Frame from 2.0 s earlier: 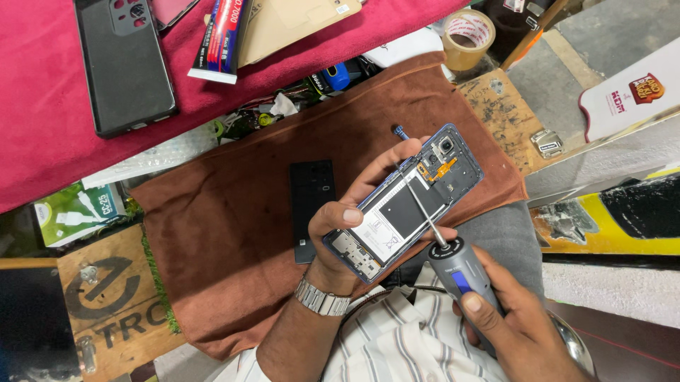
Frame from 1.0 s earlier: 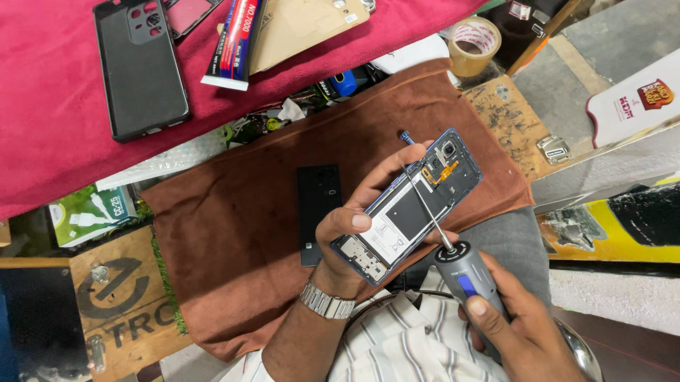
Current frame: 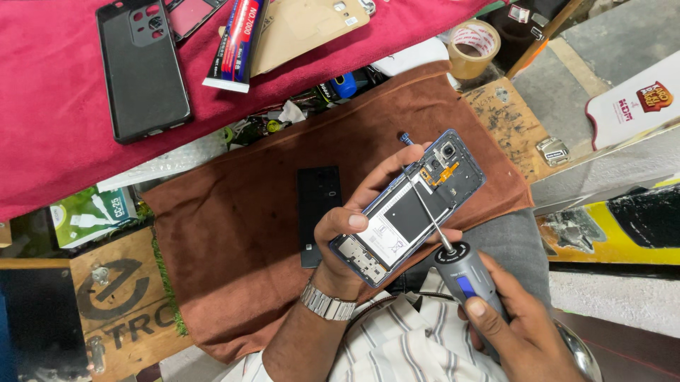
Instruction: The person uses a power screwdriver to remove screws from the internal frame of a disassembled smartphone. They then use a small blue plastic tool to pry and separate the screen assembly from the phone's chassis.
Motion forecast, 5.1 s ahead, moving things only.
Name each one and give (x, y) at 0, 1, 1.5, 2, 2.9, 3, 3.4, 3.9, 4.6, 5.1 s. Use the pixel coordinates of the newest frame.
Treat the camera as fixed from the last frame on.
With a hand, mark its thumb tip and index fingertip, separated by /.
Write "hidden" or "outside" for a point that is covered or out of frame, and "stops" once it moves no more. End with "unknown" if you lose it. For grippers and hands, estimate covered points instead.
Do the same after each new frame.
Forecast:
left hand: (359, 220)/(421, 157) (352, 213)/(420, 162) (345, 208)/(411, 157) (348, 210)/(416, 155) (353, 212)/(421, 160) (353, 213)/(422, 161) (354, 215)/(424, 162) stops

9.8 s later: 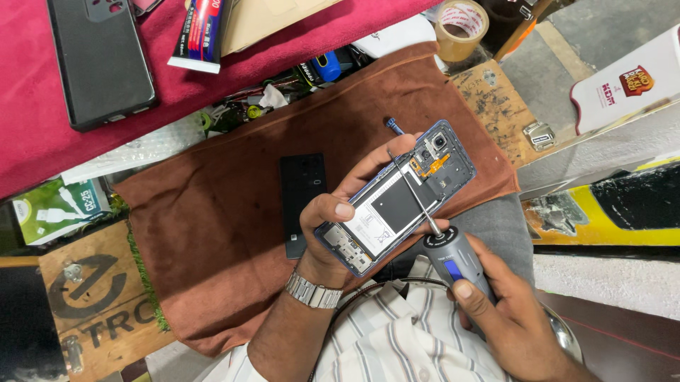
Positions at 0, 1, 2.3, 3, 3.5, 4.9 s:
left hand: (344, 210)/(410, 148) (348, 210)/(415, 138) (349, 209)/(415, 139) (353, 211)/(415, 136) (356, 213)/(410, 134) (355, 214)/(410, 134)

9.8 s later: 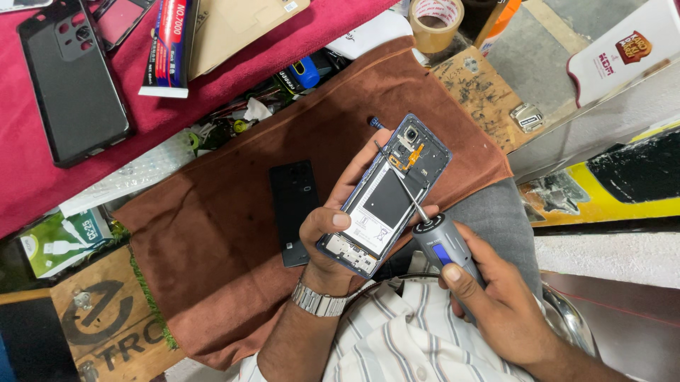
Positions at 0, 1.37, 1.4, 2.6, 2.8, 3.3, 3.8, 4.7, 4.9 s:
left hand: (340, 220)/(391, 132) (343, 220)/(392, 131) (343, 220)/(392, 131) (339, 224)/(387, 130) (339, 224)/(387, 130) (338, 225)/(388, 130) (330, 221)/(377, 128) (331, 219)/(386, 129) (334, 220)/(387, 131)
right hand: (449, 271)/(446, 228) (450, 269)/(447, 226) (450, 268)/(447, 226) (454, 263)/(450, 221) (454, 263)/(448, 222) (453, 264)/(449, 224) (453, 274)/(449, 230) (459, 268)/(459, 233) (461, 267)/(459, 232)

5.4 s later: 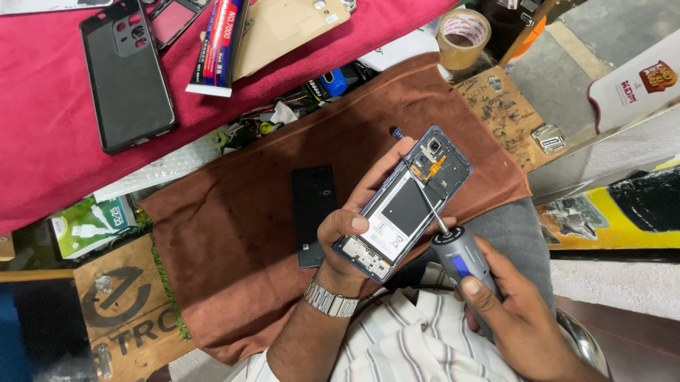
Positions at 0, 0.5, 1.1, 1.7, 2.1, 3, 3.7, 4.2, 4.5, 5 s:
blue smartphone with back removed: (403, 204) (404, 205) (404, 205) (401, 205) (401, 205) (376, 185) (368, 174) (370, 178) stops
gray power screwdriver with blue switch: (465, 270) (466, 268) (469, 267) (466, 267) (466, 268) (488, 270) (483, 266) stops
left hand: (357, 224)/(412, 143) (358, 224)/(413, 143) (357, 223)/(414, 144) (355, 223)/(410, 143) (352, 223)/(408, 143) (344, 190)/(358, 140) (403, 191)/(326, 138) (407, 190)/(334, 130) (410, 194)/(329, 132) (397, 180)/(333, 135)
right hand: (471, 287)/(468, 247) (466, 281)/(464, 241) (473, 277)/(472, 240) (469, 281)/(468, 242) (471, 279)/(464, 240) (491, 294)/(478, 240) (489, 279)/(472, 236) stops

